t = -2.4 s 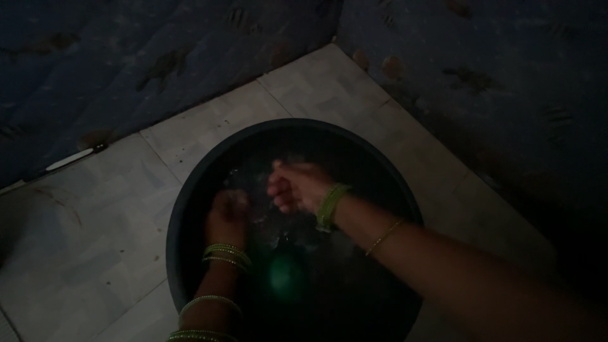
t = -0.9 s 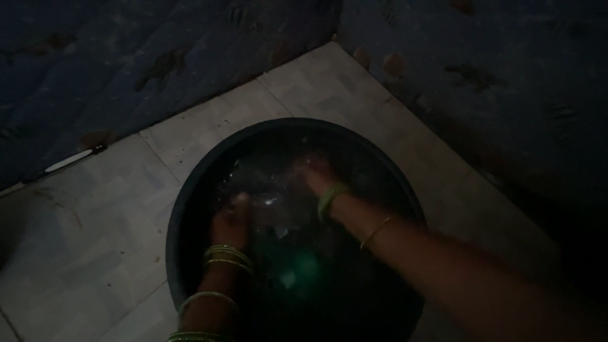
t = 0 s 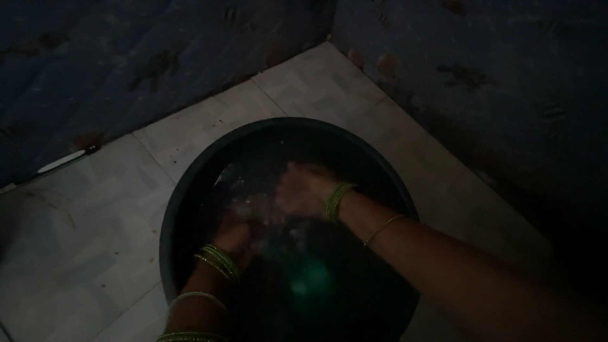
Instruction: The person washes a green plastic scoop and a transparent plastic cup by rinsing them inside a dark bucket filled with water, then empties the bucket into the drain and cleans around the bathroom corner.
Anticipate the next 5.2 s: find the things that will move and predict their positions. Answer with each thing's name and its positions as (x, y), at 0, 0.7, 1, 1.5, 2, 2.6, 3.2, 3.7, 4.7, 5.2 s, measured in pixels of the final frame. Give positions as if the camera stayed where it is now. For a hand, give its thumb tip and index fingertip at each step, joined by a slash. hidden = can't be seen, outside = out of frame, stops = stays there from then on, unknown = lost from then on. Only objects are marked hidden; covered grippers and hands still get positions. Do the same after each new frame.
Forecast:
green plastic scoop: (312, 277) (312, 277) (293, 237) (267, 220) (261, 200) (243, 204) (244, 200) (246, 210) (246, 219) (248, 234)
left hand: (255, 210)/(262, 210) (262, 217)/(269, 214) (270, 217)/(272, 227) (241, 191)/(249, 211) (243, 181)/(259, 184) (216, 189)/(239, 190) (219, 190)/(240, 209) (220, 194)/(233, 203) (229, 205)/(238, 212) (246, 201)/(239, 223)
right hand: (281, 169)/(279, 181) (250, 205)/(256, 203) (290, 149)/(285, 157) (259, 192)/(272, 204) (246, 183)/(250, 187) (265, 259)/(246, 228) (264, 244)/(252, 230) (278, 196)/(272, 191) (310, 174)/(308, 177) (245, 217)/(232, 210)

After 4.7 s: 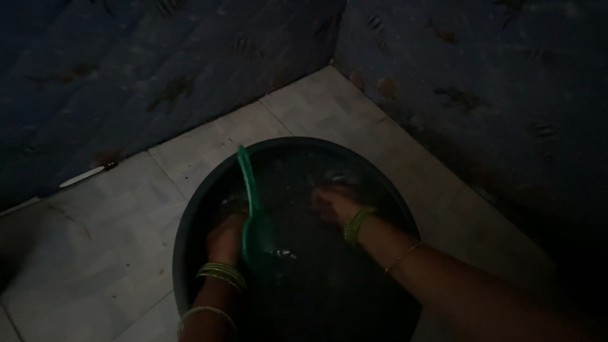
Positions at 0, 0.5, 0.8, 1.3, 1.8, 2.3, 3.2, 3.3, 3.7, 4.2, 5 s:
green plastic scoop: (258, 233) (261, 246) (261, 265) (282, 240) (269, 186) (170, 171) outside outside outside outside outside
left hand: (236, 219)/(244, 226) (252, 216)/(245, 237) (264, 222)/(255, 230) (292, 219)/(260, 213) (279, 201)/(258, 171) (190, 189)/(137, 109) outside outside outside outside outside
right hand: (315, 189)/(313, 193) (254, 231)/(242, 224) (302, 251)/(277, 221) (308, 227)/(302, 214) (293, 215)/(287, 194) (231, 181)/(215, 159) outside outside outside outside outside

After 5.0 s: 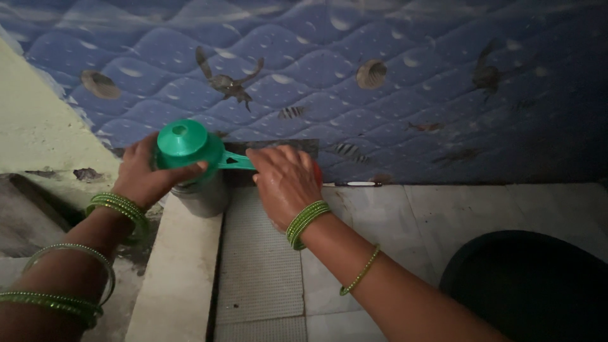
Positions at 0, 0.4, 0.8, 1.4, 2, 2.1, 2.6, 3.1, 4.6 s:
green plastic scoop: (194, 152) (192, 153) (249, 160) stops
left hand: (202, 172)/(156, 134) (198, 177)/(133, 126) (248, 153)/(212, 81) (380, 204)/(385, 190) (363, 227)/(363, 225) (365, 227)/(364, 226) (363, 197)/(353, 196) (340, 235)/(334, 217) (316, 242)/(314, 235)
right hand: (259, 175)/(251, 151) (255, 174)/(257, 144) (289, 151)/(293, 120) (430, 159)/(424, 151) (493, 250)/(486, 247) (503, 266)/(498, 265) (434, 161)/(407, 156) (487, 258)/(480, 256) (383, 233)/(361, 231)

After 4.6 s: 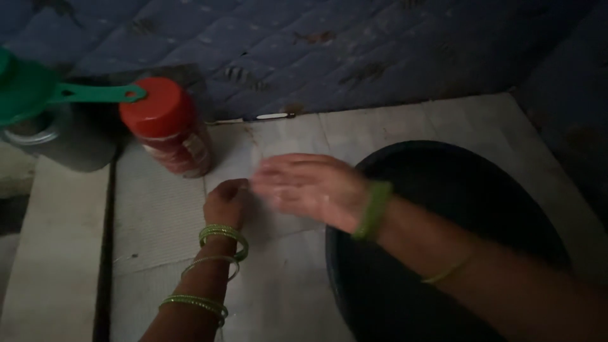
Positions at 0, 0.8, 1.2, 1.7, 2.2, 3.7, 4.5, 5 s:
dark round plastic basin: (447, 252) (447, 252) (447, 252) (443, 259) (445, 254) (466, 235) (467, 234) (459, 237)
left hand: (242, 190)/(241, 184) (234, 210)/(239, 212) (265, 197)/(269, 197) (341, 198)/(328, 153) (343, 203)/(344, 159) (342, 165)/(345, 148) (344, 152)/(345, 150) (342, 168)/(355, 140)
right hand: (291, 166)/(270, 168) (396, 194)/(385, 198) (291, 190)/(273, 188) (435, 185)/(434, 150) (492, 187)/(467, 149) (487, 177)/(467, 146) (478, 171)/(465, 147) (484, 179)/(479, 156)

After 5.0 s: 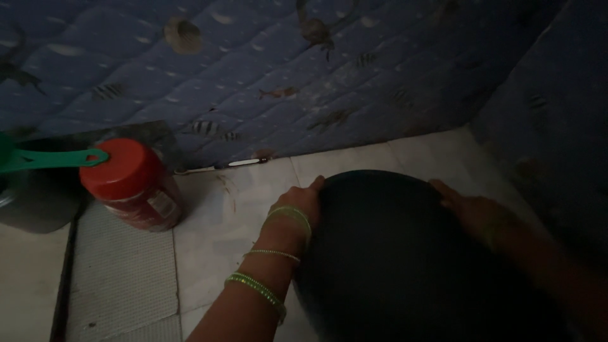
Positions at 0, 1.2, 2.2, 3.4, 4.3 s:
dark round plastic basin: (418, 266) (406, 271) (408, 278) (404, 268) (390, 235)
left hand: (309, 205)/(321, 177) (329, 253)/(340, 219) (325, 233)/(332, 198) (300, 231)/(287, 196) (267, 241)/(260, 228)
right hand: (444, 205)/(438, 182) (366, 289)/(362, 283) (394, 297)/(401, 306) (464, 218)/(468, 181) (430, 137)/(415, 99)

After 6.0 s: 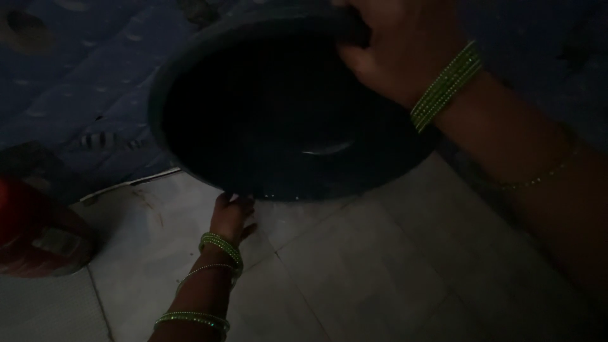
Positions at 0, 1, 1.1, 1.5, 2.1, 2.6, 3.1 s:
dark round plastic basin: (299, 105) (296, 102) (296, 101) (321, 132) (347, 193) (364, 188) (348, 192)
left hand: (250, 197)/(232, 190) (253, 196)/(226, 188) (253, 196)/(223, 187) (243, 190)/(199, 169) (279, 213)/(255, 202) (308, 205)/(276, 194) (350, 138)/(333, 118)
right hand: (343, 37)/(345, 10) (373, 46)/(380, 46) (368, 44)/(381, 43) (398, 74)/(424, 42) (427, 177)/(439, 172) (421, 164)/(430, 150) outside

